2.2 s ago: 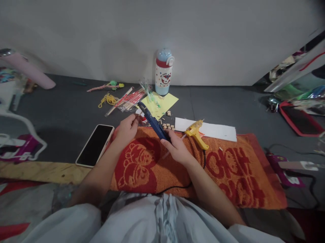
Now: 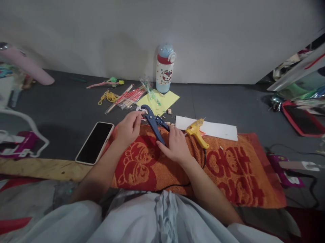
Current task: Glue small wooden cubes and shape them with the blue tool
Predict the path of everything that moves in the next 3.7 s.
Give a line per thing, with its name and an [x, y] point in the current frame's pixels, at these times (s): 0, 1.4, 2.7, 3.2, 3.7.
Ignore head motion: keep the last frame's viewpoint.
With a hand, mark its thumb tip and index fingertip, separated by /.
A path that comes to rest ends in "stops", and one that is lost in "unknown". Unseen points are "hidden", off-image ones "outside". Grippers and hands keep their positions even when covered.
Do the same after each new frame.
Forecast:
thin wooden stick: [139, 114] [135, 116] [131, 111] [126, 111] [130, 110]
left hand: [140, 116]/[144, 113] [137, 118]/[139, 122] [152, 124]/[152, 125] [161, 135]/[158, 124] [159, 130]/[159, 127]
right hand: [156, 141]/[165, 125] [158, 141]/[155, 133] [160, 136]/[159, 128] [156, 139]/[153, 129] [158, 136]/[156, 127]

